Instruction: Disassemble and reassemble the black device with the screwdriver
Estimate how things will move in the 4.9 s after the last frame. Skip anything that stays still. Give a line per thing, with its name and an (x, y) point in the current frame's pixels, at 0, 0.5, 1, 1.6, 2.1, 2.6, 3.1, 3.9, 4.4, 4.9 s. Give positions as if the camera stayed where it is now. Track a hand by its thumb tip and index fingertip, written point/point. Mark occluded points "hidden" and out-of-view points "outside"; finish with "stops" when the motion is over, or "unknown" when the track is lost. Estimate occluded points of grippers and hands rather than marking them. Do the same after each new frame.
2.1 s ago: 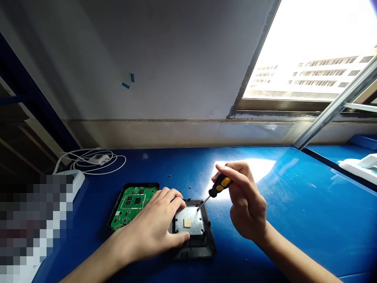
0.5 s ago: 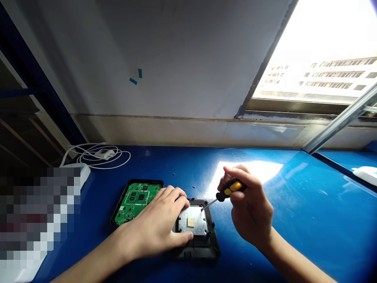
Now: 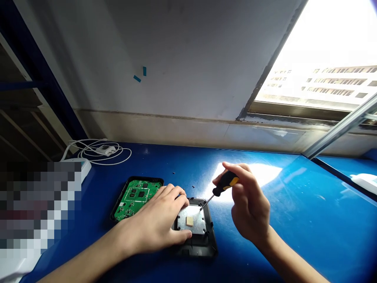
black and yellow screwdriver: (220, 189) (218, 189) (215, 190) (216, 190) (216, 189) (211, 181) (217, 179) (223, 189) stops
black device cover with metal plate: (194, 226) (193, 227) (193, 227) (194, 228) (193, 227) (193, 227) (193, 226) (188, 216) stops
small black screw: (200, 208) (200, 208) (200, 208) (200, 208) (199, 210) (184, 191) (191, 191) hidden hidden hidden
left hand: (188, 235)/(187, 215) (189, 235)/(187, 214) (189, 234)/(187, 214) (188, 234)/(187, 215) (188, 233)/(186, 215) (189, 237)/(187, 215) (190, 236)/(187, 217) (185, 221)/(184, 204) (184, 221)/(183, 208) (184, 221)/(182, 209)
right hand: (227, 183)/(224, 164) (228, 184)/(224, 162) (227, 183)/(223, 168) (220, 185)/(222, 169) (220, 183)/(222, 168) (216, 184)/(228, 171) (223, 179)/(235, 165) (231, 178)/(236, 167) stops

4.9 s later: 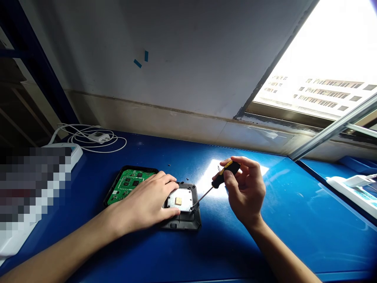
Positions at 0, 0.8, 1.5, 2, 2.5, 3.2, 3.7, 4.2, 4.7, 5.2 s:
left hand: (177, 211)/(176, 199) (186, 224)/(189, 211) (186, 215)/(188, 214) (182, 213)/(186, 214) stops
right hand: (226, 171)/(231, 162) (225, 171)/(232, 162) (224, 172)/(231, 161) (223, 173)/(229, 160) (226, 173)/(233, 161) (225, 175)/(232, 162) (224, 178)/(233, 164) (225, 178)/(234, 164) (225, 177)/(236, 164) (222, 180)/(233, 166)

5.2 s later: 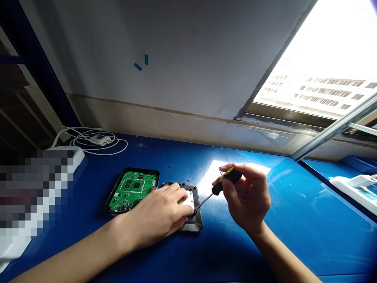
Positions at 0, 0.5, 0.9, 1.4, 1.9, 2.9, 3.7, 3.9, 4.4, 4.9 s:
black and yellow screwdriver: (220, 186) (220, 186) (220, 187) (219, 187) (219, 187) (218, 185) (213, 190) (215, 192) (208, 187) (207, 190)
right hand: (223, 181)/(233, 168) (223, 181)/(235, 167) (223, 181)/(236, 166) (223, 182)/(236, 167) (223, 182)/(235, 167) (222, 181)/(234, 164) (221, 191)/(231, 171) (216, 192)/(230, 173) (209, 182)/(215, 166) (220, 182)/(217, 173)

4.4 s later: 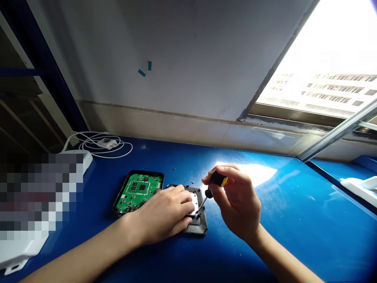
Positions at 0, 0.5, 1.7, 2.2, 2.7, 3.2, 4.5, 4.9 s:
black and yellow screwdriver: (211, 189) (210, 192) (216, 191) (212, 192) (216, 191) (214, 193) (220, 197) (215, 195)
left hand: (188, 220)/(188, 216) (188, 219)/(187, 216) (190, 223)/(195, 215) stops
right hand: (212, 185)/(218, 169) (223, 185)/(220, 176) (232, 182)/(224, 168) (221, 185)/(217, 171) (222, 181)/(221, 162) (215, 185)/(221, 166) (217, 185)/(222, 172) (210, 184)/(217, 167)

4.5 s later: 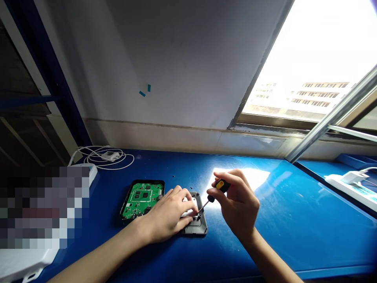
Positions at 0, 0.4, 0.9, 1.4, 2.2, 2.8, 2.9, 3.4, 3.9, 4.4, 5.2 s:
black and yellow screwdriver: (214, 195) (210, 193) (209, 194) (210, 197) (210, 195) (209, 195) (208, 194) (218, 185) (209, 176) (211, 177) (212, 182)
black device cover with metal plate: (191, 213) (191, 214) (190, 213) (191, 213) (190, 214) (191, 214) (191, 214) (190, 213) (190, 213) (192, 216) (195, 220)
small black screw: (197, 215) (197, 215) (197, 215) (197, 215) (197, 215) (197, 215) (196, 216) (197, 197) (188, 189) (188, 189) hidden
left hand: (190, 218)/(196, 216) (190, 218)/(196, 215) (189, 218)/(195, 215) (189, 218)/(194, 215) (191, 218)/(196, 217) (190, 217)/(195, 218) (190, 218)/(195, 219) (189, 218)/(197, 222) (195, 232)/(204, 231) (200, 245)/(207, 232) (176, 221)/(180, 216)
right hand: (212, 185)/(214, 173) (206, 185)/(209, 169) (208, 186)/(207, 175) (219, 186)/(210, 176) (208, 184)/(210, 170) (212, 186)/(211, 172) (211, 188)/(210, 173) (220, 184)/(229, 169) (213, 177)/(221, 167) (216, 175)/(222, 163) (216, 174)/(219, 164)

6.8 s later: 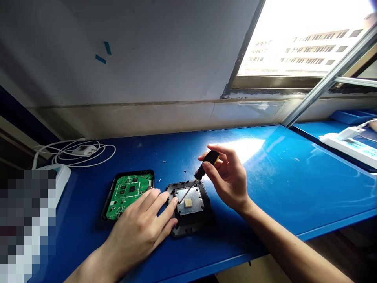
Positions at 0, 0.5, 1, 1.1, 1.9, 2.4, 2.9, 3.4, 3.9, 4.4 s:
black and yellow screwdriver: (201, 171) (202, 172) (195, 173) (188, 174) (171, 184) (173, 182) (176, 181) (176, 178) (175, 179) (180, 180)
right hand: (205, 164)/(208, 149) (205, 167)/(210, 150) (196, 173)/(197, 151) (187, 175)/(183, 154) (170, 189)/(162, 168) (176, 184)/(164, 166) (188, 175)/(171, 155) (185, 172)/(175, 148) (176, 179)/(168, 160) (172, 180)/(168, 162)

